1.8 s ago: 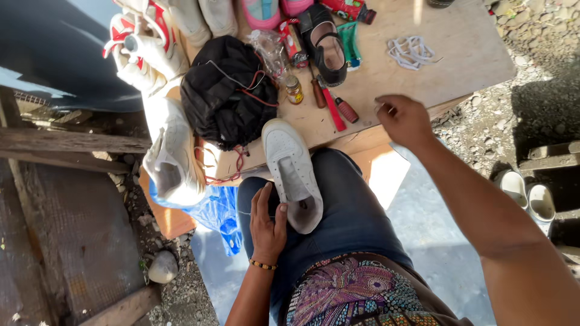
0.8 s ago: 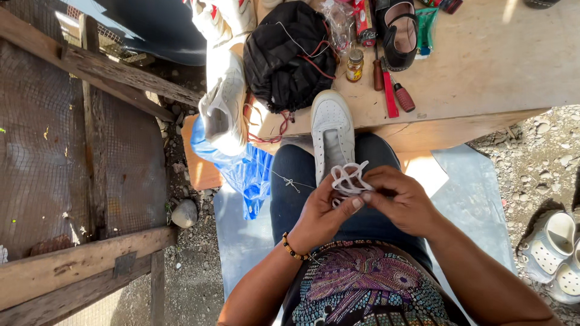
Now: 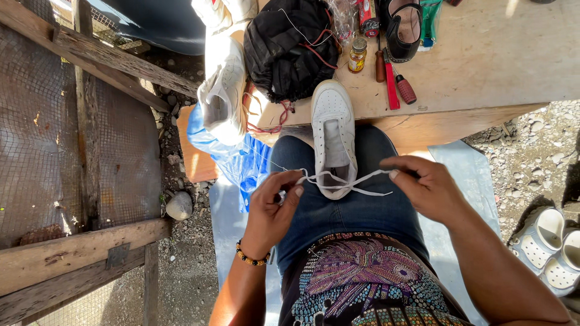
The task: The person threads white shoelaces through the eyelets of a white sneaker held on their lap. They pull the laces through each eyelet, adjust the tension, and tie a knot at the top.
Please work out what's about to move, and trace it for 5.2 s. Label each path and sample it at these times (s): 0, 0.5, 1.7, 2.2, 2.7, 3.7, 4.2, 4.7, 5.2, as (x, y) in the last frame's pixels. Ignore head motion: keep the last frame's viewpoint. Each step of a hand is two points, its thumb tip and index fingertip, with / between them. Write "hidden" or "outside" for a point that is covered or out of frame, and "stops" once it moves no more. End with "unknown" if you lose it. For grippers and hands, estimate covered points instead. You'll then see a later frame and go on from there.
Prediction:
white shoelace: (337, 182) (297, 184) (351, 174) (336, 181) (333, 180) (311, 176) (313, 177) (321, 179) (353, 190)
left hand: (301, 185)/(301, 171) (350, 207)/(354, 173) (336, 179)/(341, 176) (324, 137)/(314, 118) (317, 140)/(313, 120) (283, 109)/(283, 110) (228, 143)/(232, 142) (269, 152)/(268, 153) (356, 186)/(358, 173)
right hand: (390, 170)/(382, 160) (359, 197)/(350, 194) (356, 158)/(352, 150) (325, 131)/(327, 126) (324, 128)/(326, 128) (322, 138)/(328, 124) (338, 155)/(339, 147) (358, 165)/(350, 152) (371, 187)/(362, 175)

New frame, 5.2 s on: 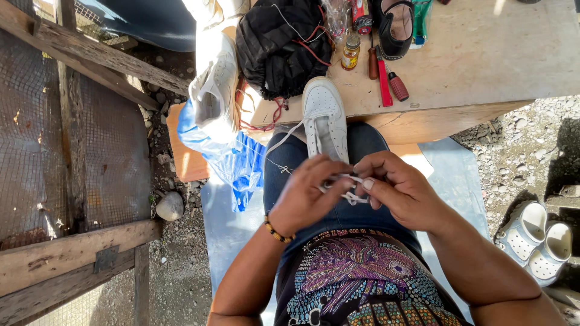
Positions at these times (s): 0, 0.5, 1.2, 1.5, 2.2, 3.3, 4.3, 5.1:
white shoelace: (349, 186) (333, 158) (337, 172) (328, 122) (322, 123) (333, 155) (357, 149) (369, 181)
left hand: (352, 182)/(353, 169) (259, 135)/(262, 139) (290, 133)/(290, 137) (226, 188)/(228, 190) (237, 221)/(239, 224) (302, 157)/(304, 153) (333, 136)/(337, 128) (369, 178)/(377, 170)
right hand: (366, 183)/(357, 171) (382, 170)/(370, 163) (421, 154)/(413, 145) (391, 137)/(382, 129) (374, 114)/(368, 107) (379, 168)/(373, 166) (374, 157)/(374, 177) (382, 174)/(378, 186)

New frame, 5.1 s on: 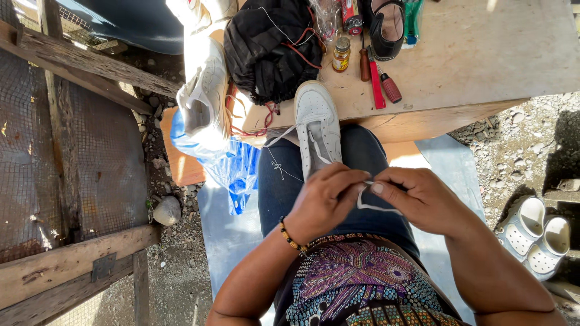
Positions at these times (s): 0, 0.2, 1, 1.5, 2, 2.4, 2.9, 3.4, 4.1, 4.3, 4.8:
white shoelace: (362, 189) (341, 160) (345, 176) (302, 165) (301, 164) (317, 135) (326, 126) (326, 130) (327, 130) (329, 129) (332, 115)
left hand: (363, 186)/(370, 177) (292, 146)/(296, 140) (324, 178)/(327, 170) (354, 202)/(360, 182) (352, 198)/(356, 191) (310, 138)/(310, 134) (330, 131)/(327, 116) (319, 131)/(320, 128) (324, 134)/(323, 124) (319, 133)/(316, 123) (325, 142)/(324, 125)
right hand: (376, 181)/(372, 194) (392, 179)/(385, 186) (381, 181)/(373, 175) (358, 188)/(357, 194) (358, 189)/(357, 197) (331, 147)/(336, 133) (330, 140)/(328, 115) (333, 137)/(326, 117) (331, 140)/(327, 119) (330, 138)/(329, 124) (350, 109)/(349, 106)

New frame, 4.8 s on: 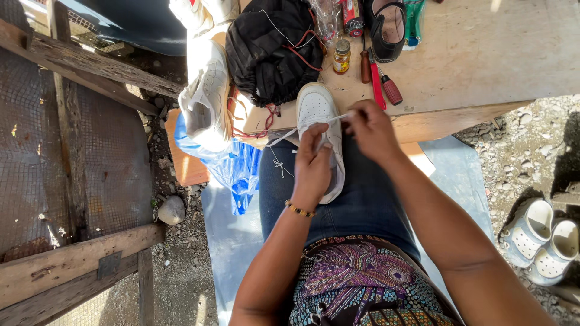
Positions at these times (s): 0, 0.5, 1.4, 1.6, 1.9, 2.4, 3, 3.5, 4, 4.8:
white shoelace: (333, 120) (352, 138) (349, 170) (349, 171) (350, 178) (338, 132) (335, 124) (335, 127) (333, 125) (331, 123)
left hand: (327, 147)/(326, 129) (286, 151)/(288, 138) (296, 137)/(297, 130) (306, 135)/(306, 128) (319, 129)/(316, 132) (313, 121)/(312, 119) (313, 120)/(314, 115) (298, 131)/(296, 126) (297, 132)/(294, 128) (313, 131)/(310, 130)
right hand: (352, 113)/(351, 109) (408, 160)/(417, 144) (375, 206)/(374, 210) (356, 163)/(360, 150) (335, 130)/(336, 128) (343, 134)/(341, 132) (338, 129)/(340, 110) (346, 129)/(347, 128) (346, 130)/(346, 128) (344, 124)/(341, 116)

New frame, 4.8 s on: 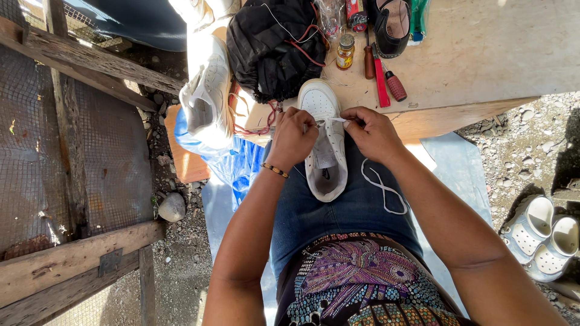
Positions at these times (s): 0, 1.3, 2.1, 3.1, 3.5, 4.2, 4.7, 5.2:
white sneaker: (324, 139) (313, 146) (323, 145) (318, 146) (318, 146) (318, 146) (318, 146) (318, 141)
white shoelace: (333, 120) (320, 135) (329, 133) (340, 205) (284, 222) (330, 185) (325, 180) (331, 181)
left hand: (314, 129)/(312, 127) (299, 156)/(293, 132) (318, 140)/(316, 133) (314, 216)/(312, 220) (126, 200)/(128, 206) (322, 165)/(317, 162) (314, 172)/(312, 168) (319, 143)/(313, 140)
right hand: (346, 121)/(342, 114) (325, 154)/(326, 128) (332, 144)/(332, 122) (345, 249)/(372, 272) (317, 245)/(331, 266) (335, 169)/(334, 161) (324, 173)/(315, 152) (334, 151)/(331, 135)

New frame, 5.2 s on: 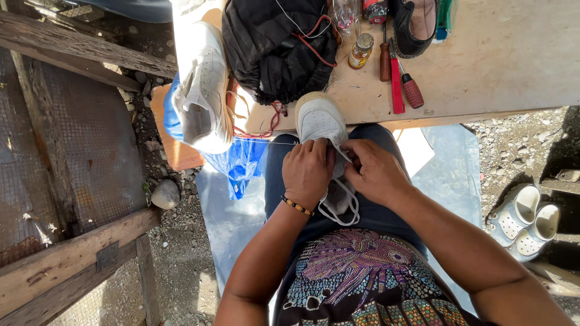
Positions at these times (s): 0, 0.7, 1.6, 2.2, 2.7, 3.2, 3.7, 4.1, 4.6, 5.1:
white shoelace: (342, 194) (340, 189) (337, 186) (325, 152) (331, 158) (289, 130) (301, 137) (339, 136) (341, 96) (340, 95)
left hand: (330, 152)/(323, 149) (326, 173)/(336, 155) (333, 174)/(333, 162) (269, 121)/(263, 108) (306, 149)/(310, 147) (284, 130)/(283, 131) (264, 122)/(265, 121) (265, 110)/(256, 93) (327, 150)/(326, 145) (330, 143)/(327, 136)
right hand: (345, 161)/(342, 143) (348, 177)/(343, 146) (339, 171)/(335, 158) (355, 163)/(348, 171) (351, 167)/(352, 178) (359, 161)/(357, 146) (340, 160)/(341, 163) (359, 160)/(359, 164) (340, 131)/(339, 126) (335, 130)/(334, 126)

